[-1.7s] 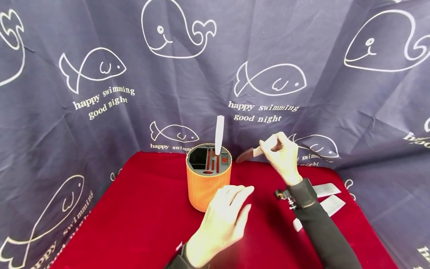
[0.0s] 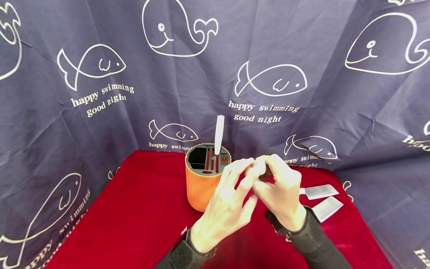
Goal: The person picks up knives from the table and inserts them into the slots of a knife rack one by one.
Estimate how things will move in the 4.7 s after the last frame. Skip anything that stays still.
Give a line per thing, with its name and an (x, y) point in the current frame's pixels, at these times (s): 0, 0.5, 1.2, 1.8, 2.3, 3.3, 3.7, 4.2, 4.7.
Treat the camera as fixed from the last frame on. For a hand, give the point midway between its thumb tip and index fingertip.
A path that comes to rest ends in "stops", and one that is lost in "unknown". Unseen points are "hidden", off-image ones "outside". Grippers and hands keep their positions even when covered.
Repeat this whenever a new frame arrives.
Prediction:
small white-handled knife: (257, 167) (256, 173) (250, 182) (246, 190) (245, 189) (231, 183) (226, 173) (217, 159) (214, 154)
left hand: (255, 181) (254, 183) (256, 191) (253, 199) (249, 197) (233, 186) (230, 174) (219, 159) (219, 152)
right hand: (256, 168) (255, 175) (257, 192) (248, 200) (245, 200) (247, 162) (232, 157) (221, 163) (220, 165)

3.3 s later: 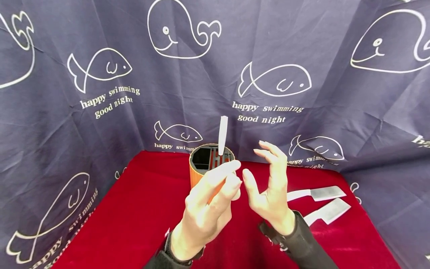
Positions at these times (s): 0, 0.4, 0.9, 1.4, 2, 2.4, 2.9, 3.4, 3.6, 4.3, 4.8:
small white-handled knife: (232, 182) (227, 172) (218, 158) (215, 153) (216, 152) (216, 151) (217, 150) stops
left hand: (233, 185) (231, 173) (220, 159) (220, 152) (223, 150) (223, 148) (222, 146) stops
right hand: (249, 161) (235, 157) (225, 163) (223, 165) stops

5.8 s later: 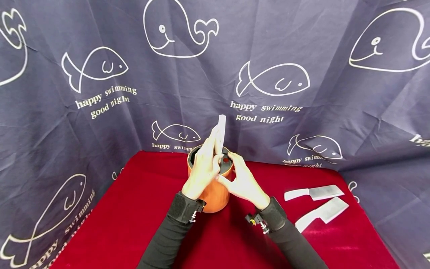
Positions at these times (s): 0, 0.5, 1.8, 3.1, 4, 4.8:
left hand: (216, 142) (215, 141) (216, 138) (227, 152) (236, 195) (233, 217)
right hand: (219, 167) (218, 167) (219, 167) (239, 161) (243, 195) (236, 208)

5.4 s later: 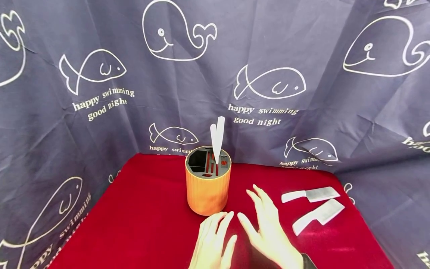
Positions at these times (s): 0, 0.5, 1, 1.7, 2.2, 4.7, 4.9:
left hand: (233, 227) (234, 230) (239, 235) (238, 237) (237, 239) unknown
right hand: (242, 206) (264, 188) (281, 180) (295, 182) (299, 187) (307, 196) (300, 196)

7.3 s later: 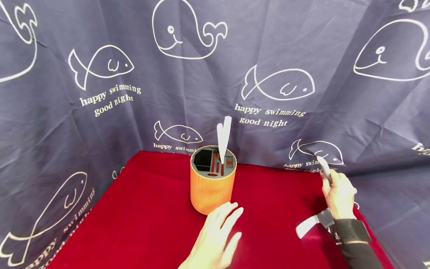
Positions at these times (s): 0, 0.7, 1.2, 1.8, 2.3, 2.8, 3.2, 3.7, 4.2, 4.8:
narrow white-handled cleaver: (333, 182) (322, 173) (314, 170) (302, 166) (292, 167) (280, 173) (271, 179) (264, 184) (259, 191) (259, 194)
left hand: (240, 223) (239, 209) (242, 204) (247, 199) (252, 195) (260, 190) stops
right hand: (328, 177) (320, 170) (312, 168) (301, 166) (292, 166) (278, 169) (269, 174) (262, 179) (259, 187) (257, 193)

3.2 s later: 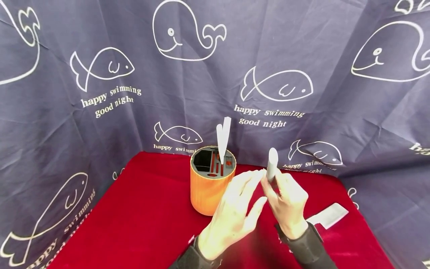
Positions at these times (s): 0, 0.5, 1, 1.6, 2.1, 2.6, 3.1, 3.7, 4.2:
narrow white-handled cleaver: (270, 179) (263, 183) (258, 190) (258, 193) (259, 192) (260, 190) (256, 184) (247, 185) (236, 180)
left hand: (263, 189) (263, 188) (263, 188) (260, 189) (262, 185) (261, 184) (259, 180) (248, 185) (235, 183)
right hand: (268, 173) (261, 178) (258, 187) (256, 193) (256, 193) (257, 191) (260, 184) (250, 180) (241, 174)

